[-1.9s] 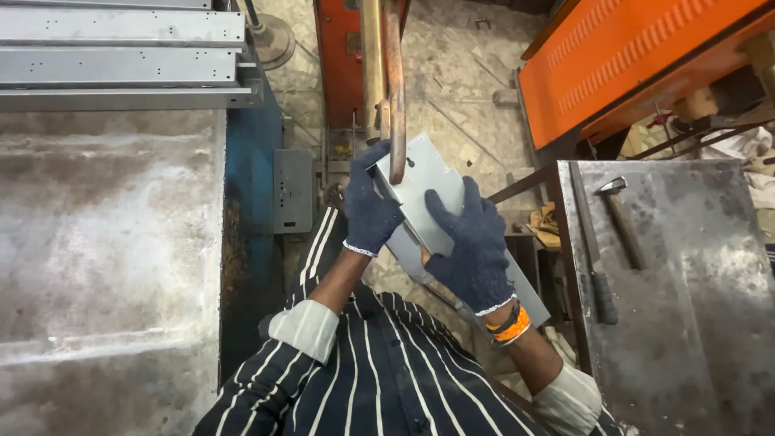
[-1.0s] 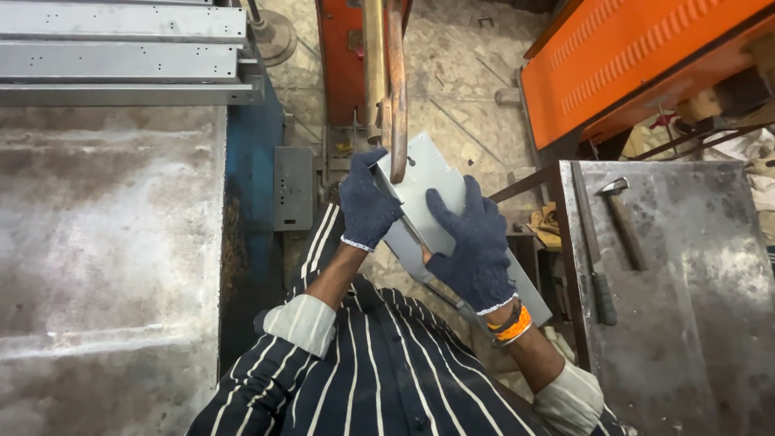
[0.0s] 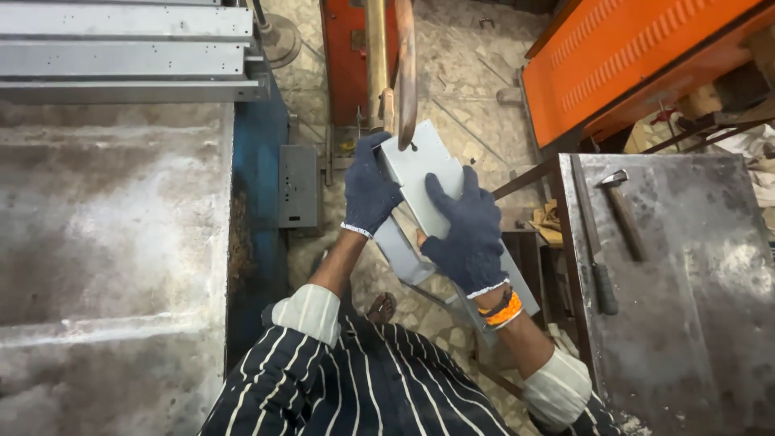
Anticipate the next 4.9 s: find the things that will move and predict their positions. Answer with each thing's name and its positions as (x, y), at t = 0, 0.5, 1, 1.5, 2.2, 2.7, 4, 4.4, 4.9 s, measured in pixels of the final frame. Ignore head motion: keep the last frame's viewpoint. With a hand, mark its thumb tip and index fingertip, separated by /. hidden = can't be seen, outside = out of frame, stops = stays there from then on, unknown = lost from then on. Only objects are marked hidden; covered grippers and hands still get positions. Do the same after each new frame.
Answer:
grey sheet-metal frame: (448, 212) (430, 227) (443, 270) (493, 280) (597, 259) (584, 235) (490, 218) (477, 206) (464, 212)
wooden-handled hammer: (624, 211) (624, 211) (624, 211) (624, 211) (624, 211) (624, 211) (678, 185) (608, 243) (602, 283)
small flat metal strip: hidden hidden hidden hidden hidden (487, 169) (405, 176) (396, 177) (380, 181)
left hand: (414, 173)/(384, 136) (394, 187)/(386, 142) (401, 234)/(393, 179) (419, 219)/(441, 196) (497, 212)/(504, 202) (472, 174)/(473, 189) (391, 188)/(405, 198) (381, 190)/(394, 194) (366, 193)/(382, 198)
right hand: (420, 237)/(428, 176) (404, 231)/(446, 163) (418, 272)/(464, 208) (463, 285)/(513, 225) (602, 275)/(663, 216) (627, 267)/(679, 196) (665, 194)/(676, 185) (606, 258)/(618, 226) (599, 272)/(614, 249)

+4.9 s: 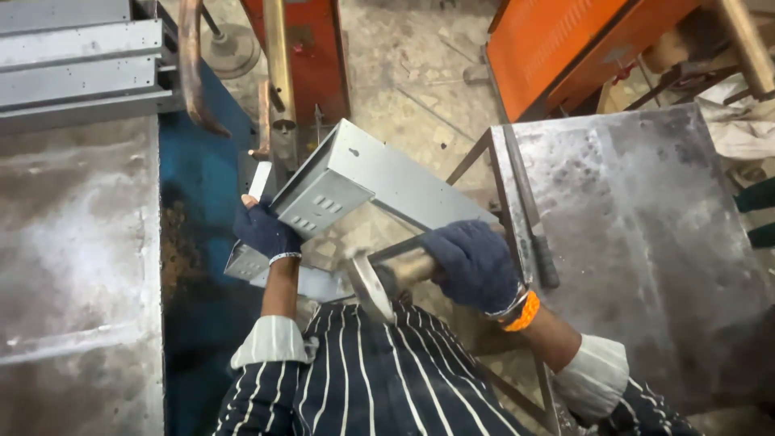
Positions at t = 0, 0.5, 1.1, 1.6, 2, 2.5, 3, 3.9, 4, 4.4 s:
grey sheet-metal frame: (357, 203) (335, 208) (331, 208) (325, 208) (323, 208) (320, 206) (322, 204) (342, 216) (343, 221) (360, 239)
wooden-handled hammer: (412, 268) (384, 222) (374, 263) (383, 225) (388, 234) (392, 222) (358, 241) (507, 163) (532, 147) (530, 167)
small flat metal strip: (259, 180) (238, 187) (230, 180) (230, 177) (229, 177) (227, 177) (230, 178) (238, 181) (239, 181) (242, 175)
left hand: (242, 194)/(266, 198) (223, 202)/(245, 204) (213, 194)/(237, 204) (212, 193)/(238, 202) (213, 194)/(231, 198) (211, 193)/(233, 204) (213, 194)/(238, 204) (223, 197)/(244, 211) (223, 196)/(246, 209) (224, 189)/(247, 205)
right hand: (425, 255)/(425, 231) (402, 235)/(404, 222) (391, 249)/(394, 231) (403, 238)/(404, 221) (397, 235)/(406, 218) (403, 235)/(403, 217) (380, 245)/(381, 229) (505, 176)/(517, 169) (524, 163)/(540, 149) (478, 155)/(483, 140)

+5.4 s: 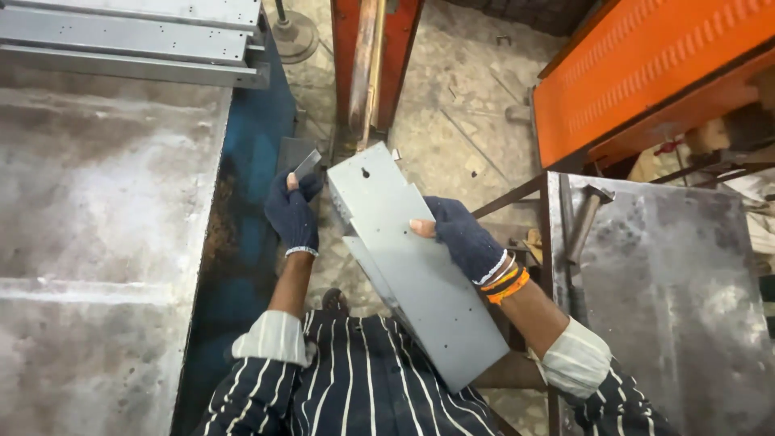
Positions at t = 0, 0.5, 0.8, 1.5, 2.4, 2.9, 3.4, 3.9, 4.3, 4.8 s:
grey sheet-metal frame: (412, 260) (395, 243) (405, 246) (420, 242) (429, 234) (433, 241) (426, 223) (421, 221) (424, 224) (422, 215)
small flat metal strip: (306, 165) (304, 149) (326, 139) (341, 143) (339, 149) (339, 161) (337, 136) (337, 128) (342, 128) (336, 124)
left hand: (290, 174)/(298, 169) (307, 170)/(314, 160) (346, 187)/(340, 150) (382, 187)/(361, 149) (384, 199)/(358, 153) (387, 204)/(355, 165) (383, 181)/(358, 142) (377, 174)/(356, 141) (379, 175)/(357, 140) (375, 176)/(350, 132)
right hand: (410, 225)/(403, 219) (407, 205)/(400, 205) (413, 205)/(408, 208) (420, 190)/(419, 205) (426, 186)/(424, 192) (427, 190)/(440, 200) (422, 175)/(424, 186) (419, 174)/(428, 184) (419, 175)/(427, 190) (416, 161)/(424, 171)

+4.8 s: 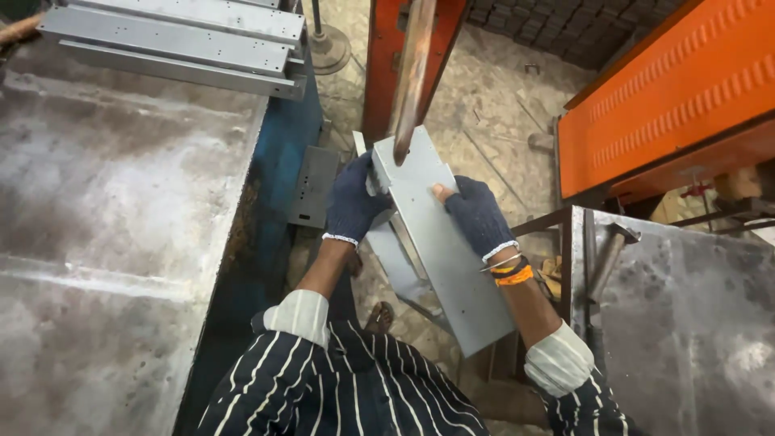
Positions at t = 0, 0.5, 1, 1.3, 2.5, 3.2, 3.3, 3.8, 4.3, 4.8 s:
grey sheet-metal frame: (438, 242) (413, 250) (412, 297) (415, 333) (336, 266) (367, 268) (369, 274) (368, 278) (337, 302) (324, 283)
small flat metal strip: (360, 144) (360, 144) (329, 199) (315, 213) (432, 259) (419, 222) (435, 237) (384, 226) (334, 216) (335, 196)
left hand: (393, 198)/(372, 154) (387, 199)/(372, 157) (338, 224)/(336, 212) (318, 230)/(314, 211) (421, 276)/(416, 272) (406, 250)/(406, 238) (417, 264)/(417, 253) (284, 194)/(295, 194) (328, 226)/(335, 246) (331, 207)/(338, 231)
right hand: (437, 189)/(443, 199) (380, 226)/(444, 159) (385, 297)/(439, 226) (382, 324)/(427, 255) (409, 329)/(426, 296) (411, 305)/(427, 288) (396, 298)/(404, 286) (396, 302)/(408, 281) (392, 314)/(399, 296) (399, 274)/(415, 231)

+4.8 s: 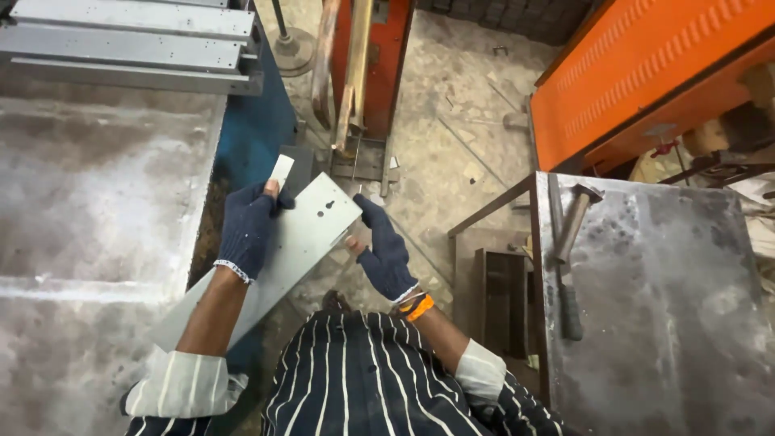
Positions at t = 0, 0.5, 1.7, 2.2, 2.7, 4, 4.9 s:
grey sheet-metal frame: (276, 254) (280, 199) (275, 203) (281, 198) (284, 200) (281, 207) (279, 208)
small flat metal strip: (280, 171) (290, 107) (290, 183) (366, 140) (354, 125) hidden (349, 143)
left hand: (275, 181)/(288, 205) (280, 114)/(289, 141) (281, 189)/(281, 180) (296, 142)/(286, 113) (295, 142)/(290, 113) (296, 141)/(292, 118) (288, 151)/(281, 126)
right hand: (347, 238)/(362, 198) (312, 202)/(357, 126) (284, 187)/(293, 170) (375, 152)/(376, 136) (361, 134)/(355, 118) (317, 162)/(350, 121) (330, 180)/(343, 132)

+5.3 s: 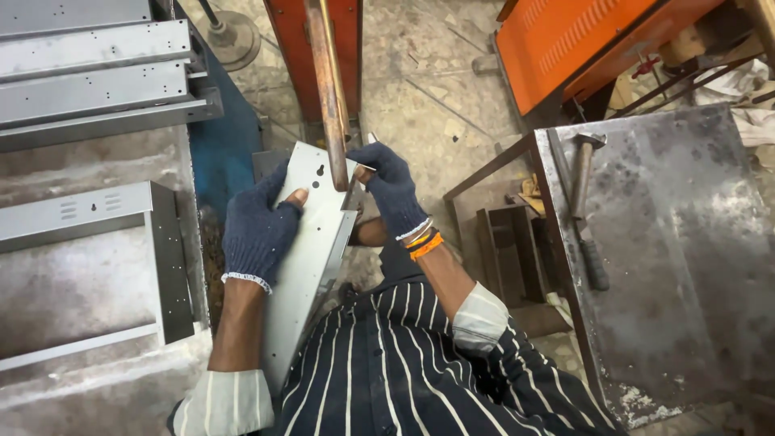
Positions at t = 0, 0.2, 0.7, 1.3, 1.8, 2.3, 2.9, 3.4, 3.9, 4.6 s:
grey sheet-metal frame: (305, 254) (305, 257) (296, 246) (283, 249) (294, 245) (298, 240) (304, 238) (340, 235) (340, 237) (348, 241)
wooden-handled hammer: (582, 173) (582, 173) (582, 173) (582, 173) (582, 173) (582, 173) (582, 173) (582, 173) (584, 150) (509, 193)
small flat metal strip: (362, 166) (363, 164) (366, 173) (369, 177) (377, 162) (375, 154) (408, 152) (561, 160) (559, 153) (559, 153)
left hand: (302, 193)/(285, 164) (302, 193)/(285, 163) (305, 186)/(295, 151) (298, 171)/(295, 157) (308, 161)/(303, 147) (307, 158)/(301, 147) (290, 164)/(284, 153) (301, 180)/(293, 191) (297, 185)/(291, 189) (310, 174)/(293, 164)
right hand: (357, 169)/(352, 158) (356, 166)/(354, 155) (342, 211)/(358, 157) (330, 210)/(363, 165) (346, 193)/(373, 150) (342, 191)/(370, 140) (421, 165)/(420, 161) (564, 165)/(553, 167) (574, 154)/(582, 157) (510, 178)/(503, 189)

